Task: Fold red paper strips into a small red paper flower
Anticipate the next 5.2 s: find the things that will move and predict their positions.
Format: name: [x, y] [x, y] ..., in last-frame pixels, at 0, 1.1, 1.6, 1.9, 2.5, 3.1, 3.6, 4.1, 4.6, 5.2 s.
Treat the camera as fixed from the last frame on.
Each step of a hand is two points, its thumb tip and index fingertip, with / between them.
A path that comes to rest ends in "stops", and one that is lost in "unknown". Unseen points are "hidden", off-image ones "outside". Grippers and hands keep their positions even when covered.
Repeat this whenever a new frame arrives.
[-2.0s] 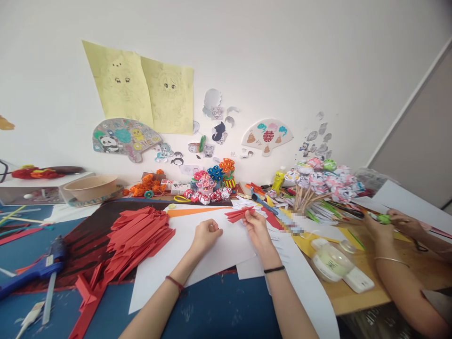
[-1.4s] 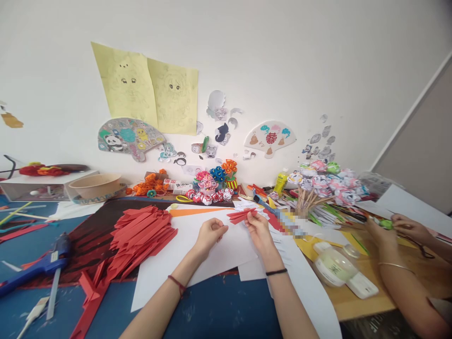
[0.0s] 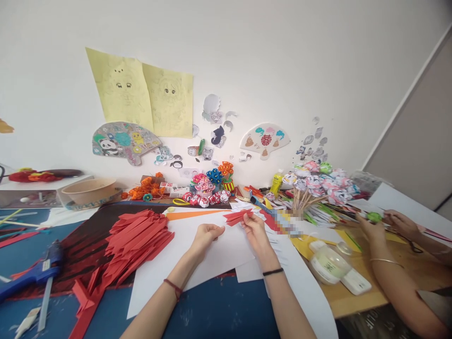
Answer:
bundle of folded red and white paper strips: hidden [238, 217] [239, 217] [239, 217] [239, 217] [239, 217] [239, 217] [239, 217] [231, 226] [229, 225]
left hand: [229, 226]/[219, 238] [225, 227]/[215, 237] [226, 224]/[224, 224] [224, 226]/[225, 222] [220, 229]/[225, 223] [218, 223]/[221, 220] [213, 217]/[218, 215] [217, 217]/[220, 210] [224, 228]/[226, 228] [219, 224]/[222, 228]

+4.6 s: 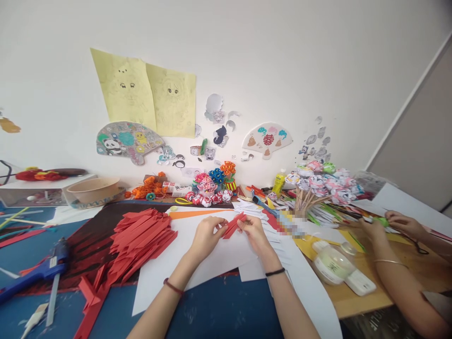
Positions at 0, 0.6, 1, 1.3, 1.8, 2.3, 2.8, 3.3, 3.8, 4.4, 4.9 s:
left hand: [227, 227]/[229, 227] [222, 223]/[225, 227] [225, 227]/[225, 233] [225, 229]/[227, 234] [226, 229]/[226, 235] [227, 233]/[225, 242] [230, 234]/[219, 243] [228, 233]/[219, 242] [226, 233]/[222, 242] stops
right hand: [237, 220]/[236, 222] [236, 220]/[235, 222] [236, 219]/[236, 222] [236, 219]/[238, 224] [235, 220]/[236, 224] [233, 222]/[234, 228] [232, 222]/[236, 230] [232, 221]/[234, 230] [229, 223]/[236, 231] [229, 225]/[234, 231] [230, 226]/[237, 234]

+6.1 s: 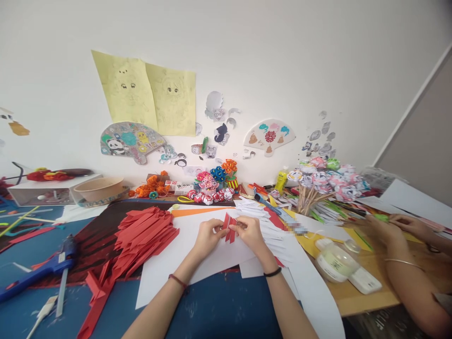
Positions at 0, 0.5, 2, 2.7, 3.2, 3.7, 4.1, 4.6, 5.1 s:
left hand: [228, 229]/[227, 231] [227, 230]/[228, 231] [226, 225]/[223, 235] [224, 233]/[227, 241] stops

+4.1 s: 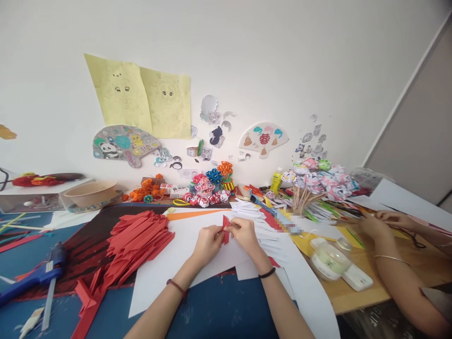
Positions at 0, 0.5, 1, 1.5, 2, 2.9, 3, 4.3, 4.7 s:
left hand: [223, 233]/[224, 241] [221, 232]/[223, 241] [221, 234]/[223, 243] [222, 234]/[225, 242] [224, 234]/[224, 243] [234, 239]/[232, 248] [234, 240]/[231, 248] [228, 235]/[225, 240] [231, 231]/[223, 245]
right hand: [224, 224]/[230, 231] [223, 225]/[229, 231] [224, 226]/[231, 235] [226, 226]/[231, 233] [225, 224]/[227, 224] [232, 227]/[226, 226] [234, 229]/[226, 225] [227, 224]/[228, 225] [228, 222]/[225, 216]

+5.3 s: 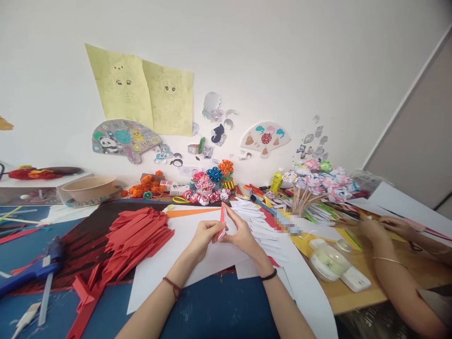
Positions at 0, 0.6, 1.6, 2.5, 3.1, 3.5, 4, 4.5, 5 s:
bundle of folded red and white paper strips: [222, 223] [223, 222] [231, 223] [226, 221] [227, 223] [227, 223] [229, 227] [230, 229] [224, 230]
left hand: [226, 222]/[227, 232] [226, 222]/[228, 233] [230, 230]/[225, 241] [224, 227]/[220, 234] [225, 230]/[221, 237] [226, 230]/[223, 240] [231, 230]/[224, 244] [234, 231]/[225, 246] [229, 228]/[223, 245]
right hand: [217, 241]/[225, 203] [217, 241]/[225, 204] [229, 221]/[230, 221] [228, 218]/[225, 217] [230, 219]/[233, 216] [230, 218]/[231, 212] [232, 217]/[234, 214] [231, 215]/[230, 213] [223, 215]/[220, 214]

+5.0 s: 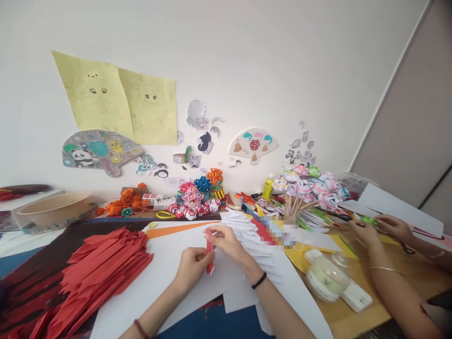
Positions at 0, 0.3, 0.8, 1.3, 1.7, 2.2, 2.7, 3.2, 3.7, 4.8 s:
bundle of folded red and white paper strips: [210, 251] [210, 251] [212, 253] [211, 251] [210, 249] [211, 254] [211, 254] [209, 248] [210, 247] [218, 239]
left hand: [215, 249]/[208, 269] [214, 252]/[206, 271] [217, 253]/[208, 273] [215, 254]/[207, 272] [215, 250]/[212, 267] [215, 253]/[217, 268] [213, 252]/[217, 268] [213, 249]/[209, 266] [213, 251]/[212, 260] [204, 253]/[209, 264]
right hand: [207, 235]/[205, 232] [207, 235]/[207, 232] [210, 236]/[210, 233] [209, 236]/[207, 231] [213, 239]/[207, 227] [213, 244]/[211, 243] [215, 244]/[209, 243] [209, 243]/[205, 238] [208, 241]/[212, 242] [217, 233]/[219, 233]

